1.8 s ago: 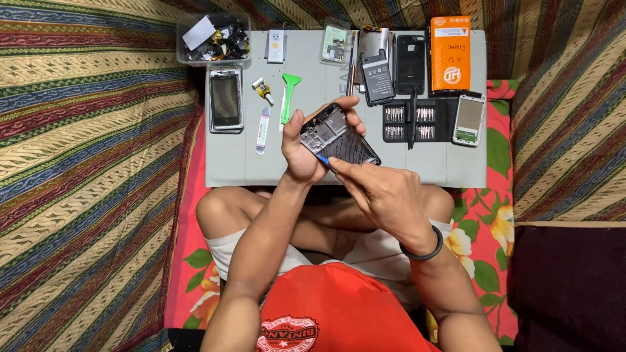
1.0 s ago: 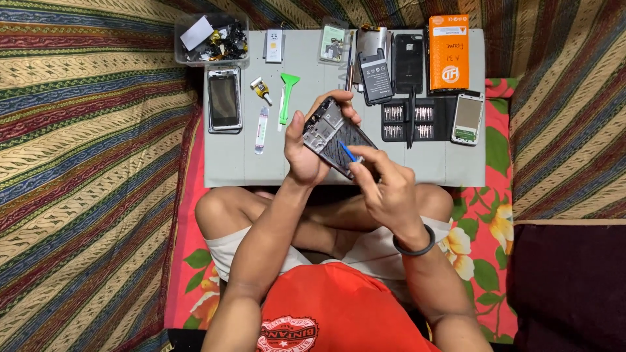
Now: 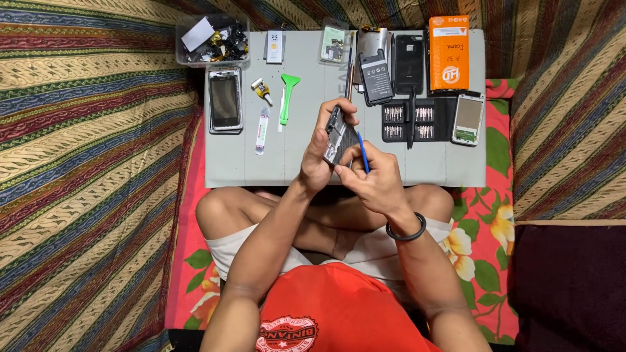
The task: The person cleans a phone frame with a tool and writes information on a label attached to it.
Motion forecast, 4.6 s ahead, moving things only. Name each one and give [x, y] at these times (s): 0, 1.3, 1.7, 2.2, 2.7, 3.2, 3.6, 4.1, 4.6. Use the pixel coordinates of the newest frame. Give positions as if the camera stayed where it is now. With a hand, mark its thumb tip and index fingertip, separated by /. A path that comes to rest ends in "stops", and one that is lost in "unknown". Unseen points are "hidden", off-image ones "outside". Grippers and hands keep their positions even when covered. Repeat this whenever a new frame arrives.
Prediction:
blue plastic pry tool: [363, 153] [358, 164] [358, 165] [358, 165] [353, 165] [361, 161] stops
left hand: [317, 129]/[350, 104] [311, 122]/[349, 104] [312, 118]/[351, 107] [312, 119]/[351, 107] [312, 119]/[351, 109] [317, 120]/[352, 108] [331, 133]/[359, 111] [321, 129]/[353, 110] [338, 137]/[363, 114]

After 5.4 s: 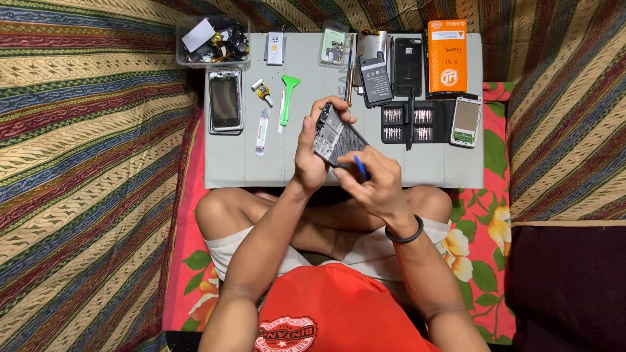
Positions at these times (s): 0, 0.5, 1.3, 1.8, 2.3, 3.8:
black and silver phone frame: [338, 140] [338, 137] [336, 142] [325, 138] [323, 129] [316, 115]
blue plastic pry tool: [361, 169] [353, 165] [385, 151] [427, 132] [394, 135] [370, 114]
left hand: [304, 119]/[342, 105] [310, 116]/[349, 107] [292, 122]/[328, 102] [257, 125]/[295, 98] [270, 122]/[289, 94] [314, 142]/[300, 131]
right hand: [337, 169]/[341, 161] [334, 170]/[336, 167] [358, 152]/[369, 155] [407, 129]/[408, 128] [374, 142]/[371, 132] [369, 138]/[366, 120]

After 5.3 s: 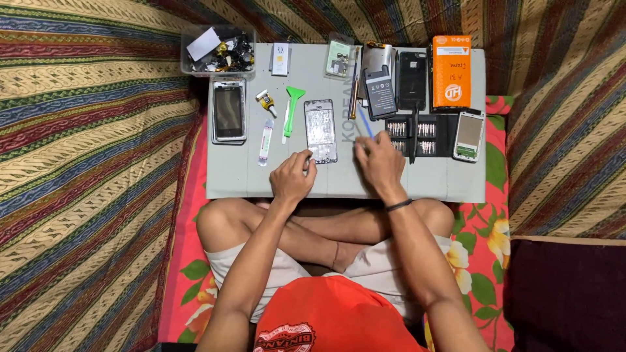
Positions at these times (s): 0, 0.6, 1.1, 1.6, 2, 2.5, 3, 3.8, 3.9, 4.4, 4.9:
blue plastic pry tool: [366, 125] [356, 125] [389, 42] [366, 117] [354, 149] [362, 155] [354, 160] stops
left hand: [312, 160]/[310, 154] [314, 161]/[312, 156] [317, 162]/[314, 158] [322, 165]/[317, 153] [327, 166]/[320, 151] stops
right hand: [358, 143]/[359, 143] [353, 146]/[361, 148] [367, 69]/[363, 78] [368, 134]/[374, 105] [360, 160]/[357, 150] [355, 145]/[357, 152] [344, 151]/[345, 156] [342, 149]/[347, 159] [343, 149]/[348, 157] [345, 146]/[350, 158] [347, 145]/[353, 158]

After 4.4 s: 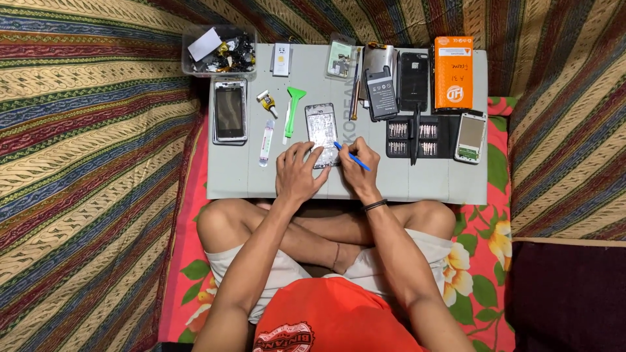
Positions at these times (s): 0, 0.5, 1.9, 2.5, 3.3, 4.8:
blue plastic pry tool: [353, 156] [354, 156] [355, 152] [356, 153] [363, 154] [365, 152]
right hand: [346, 144]/[351, 157] [348, 143]/[354, 157] [350, 140]/[355, 154] [352, 141]/[356, 154] [357, 142]/[361, 157] [359, 139]/[363, 153]

